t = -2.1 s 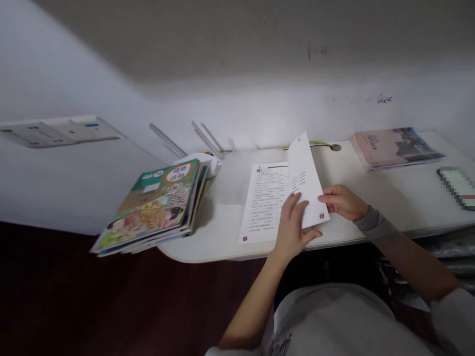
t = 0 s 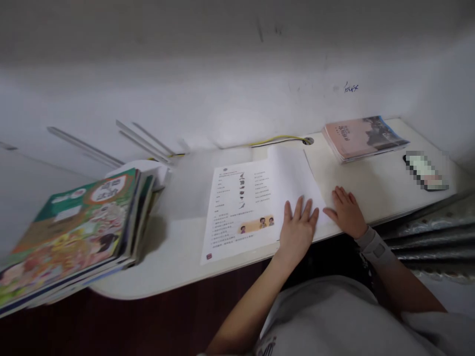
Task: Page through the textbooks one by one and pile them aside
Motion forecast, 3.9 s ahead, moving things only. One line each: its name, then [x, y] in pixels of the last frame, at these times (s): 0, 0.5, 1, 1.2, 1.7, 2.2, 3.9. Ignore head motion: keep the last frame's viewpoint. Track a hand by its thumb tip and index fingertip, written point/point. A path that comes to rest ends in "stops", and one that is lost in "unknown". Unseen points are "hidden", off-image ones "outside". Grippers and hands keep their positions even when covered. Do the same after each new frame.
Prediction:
textbook with white cartoon cover: [269, 203] [270, 202] [270, 203] [271, 202] [274, 202] [275, 201] [283, 202]
left hand: [312, 222]/[322, 209] [313, 221]/[321, 209] [322, 219]/[327, 208] [323, 221]/[328, 211] [324, 220]/[331, 210] [303, 227]/[315, 209] [220, 217]/[220, 210]
right hand: [325, 208]/[331, 192] [333, 202]/[328, 193] [336, 201]/[332, 190] [332, 202]/[330, 190] [331, 203]/[329, 192] [329, 205]/[329, 195] [318, 212]/[319, 197]

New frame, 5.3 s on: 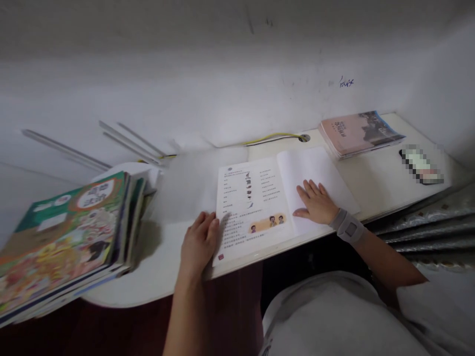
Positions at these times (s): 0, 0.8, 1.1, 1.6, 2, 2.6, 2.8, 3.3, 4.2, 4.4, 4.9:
textbook with white cartoon cover: [284, 198] [286, 197] [288, 196] [286, 198] [288, 193] [319, 189] [318, 189] [318, 188] [318, 185] [317, 187] [314, 189]
left hand: [217, 222]/[218, 217] [219, 222]/[221, 219] [216, 221]/[219, 219] [225, 210]/[226, 215] [250, 165]/[245, 173] [293, 188]/[291, 180] [295, 197]/[289, 188] [331, 220]/[325, 197] [332, 216]/[333, 207] [298, 199]/[296, 187] [290, 206]/[288, 191]
right hand: [293, 213]/[299, 187] [301, 207]/[304, 186] [296, 207]/[299, 186] [287, 220]/[288, 197] [295, 202]/[289, 185] [348, 169]/[344, 169] [343, 179]/[343, 172] [342, 180]/[339, 176] [362, 172]/[350, 171] [363, 167]/[350, 159] [304, 185]/[298, 165]

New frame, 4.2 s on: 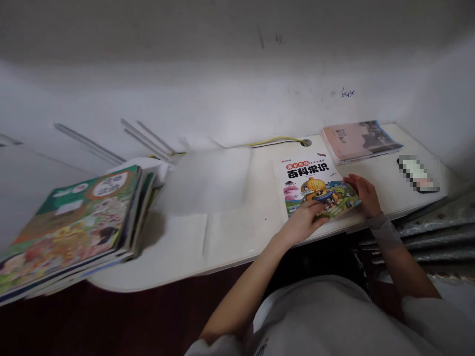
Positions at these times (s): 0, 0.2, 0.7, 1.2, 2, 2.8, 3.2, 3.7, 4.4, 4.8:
textbook with white cartoon cover: [315, 188] [314, 190] [311, 191] [307, 190] [298, 191] [301, 193] [302, 194] [301, 195] [294, 195] [294, 196]
left hand: [327, 218]/[328, 210] [296, 201]/[294, 189] [288, 207]/[287, 193] [257, 219]/[241, 203] [252, 219]/[247, 206] [261, 217]/[248, 204] [262, 217]/[248, 204] [262, 219]/[252, 205] [285, 244]/[291, 226] [283, 243]/[288, 225]
right hand: [358, 178]/[347, 176] [358, 172]/[346, 164] [301, 186]/[297, 167] [275, 199]/[272, 182] [255, 179]/[256, 164] [266, 175]/[270, 161] [266, 177]/[269, 161] [262, 170]/[267, 157] [272, 171]/[270, 154] [274, 173]/[271, 157]

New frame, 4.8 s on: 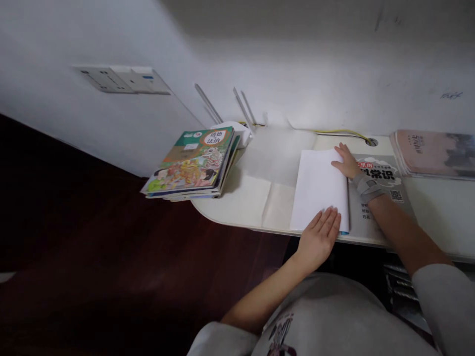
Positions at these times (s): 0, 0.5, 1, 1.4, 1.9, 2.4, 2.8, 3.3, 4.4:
left hand: [333, 232]/[341, 217] [337, 228]/[346, 214] [328, 227]/[336, 213] [336, 232]/[345, 219] [339, 233]/[345, 220] [338, 231]/[344, 219] [337, 232]/[344, 220] [333, 232]/[340, 218] [326, 225]/[327, 207]
right hand: [332, 163]/[332, 147] [334, 169]/[340, 151] [329, 175]/[333, 156] [329, 178]/[331, 157] [330, 176]/[333, 157] [330, 180]/[329, 162] [328, 180]/[327, 163] [330, 178]/[330, 161] [323, 185]/[327, 166]

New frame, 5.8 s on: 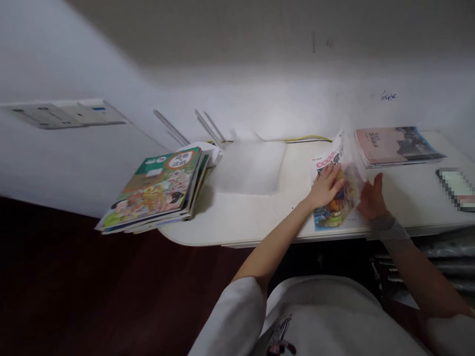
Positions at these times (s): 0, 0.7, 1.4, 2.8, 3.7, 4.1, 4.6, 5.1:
textbook with white cartoon cover: [335, 190] [342, 190] [343, 202] [342, 197] [344, 196] [345, 198] [339, 204] [340, 206]
clear plastic book cover: [345, 183] [352, 186] [343, 200] [345, 194] [349, 194] [350, 196] [343, 202] [344, 204]
left hand: [342, 186]/[341, 171] [335, 160]/[324, 157] [291, 180]/[290, 182] [357, 260]/[355, 247] [347, 258]/[343, 265] [347, 259]/[343, 266] [353, 263]/[345, 264] [354, 248]/[359, 234]
right hand: [376, 177]/[348, 166] [372, 179]/[365, 173] [344, 159]/[344, 159] [373, 196]/[391, 201] [392, 205]/[408, 210] [399, 214]/[410, 214] [411, 202]/[402, 203] [398, 207]/[393, 208]

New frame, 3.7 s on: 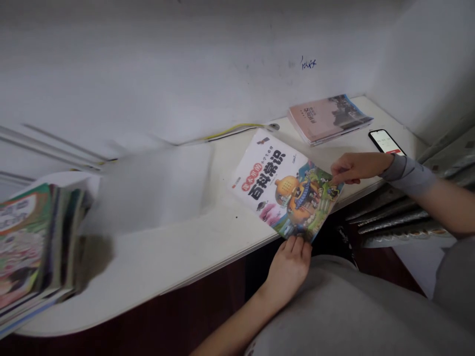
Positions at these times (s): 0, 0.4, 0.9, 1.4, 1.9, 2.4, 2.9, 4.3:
textbook with white cartoon cover: [286, 188] [288, 190] [287, 196] [289, 198] [290, 197] [292, 198] [283, 202] [283, 193]
clear plastic book cover: [288, 186] [290, 188] [289, 194] [290, 196] [292, 195] [293, 196] [283, 199] [282, 191]
left hand: [307, 248]/[305, 255] [307, 249]/[304, 257] [312, 251]/[305, 255] [310, 236]/[313, 220] [321, 204]/[324, 191] [250, 173]/[244, 167] [242, 167]/[239, 173] [268, 189]/[253, 177]
right hand: [330, 185]/[346, 184] [339, 191]/[349, 187] [347, 175]/[343, 177] [343, 181]/[340, 181] [348, 185]/[343, 180] [338, 187]/[338, 175] [321, 166]/[325, 169] [292, 149]/[291, 145]

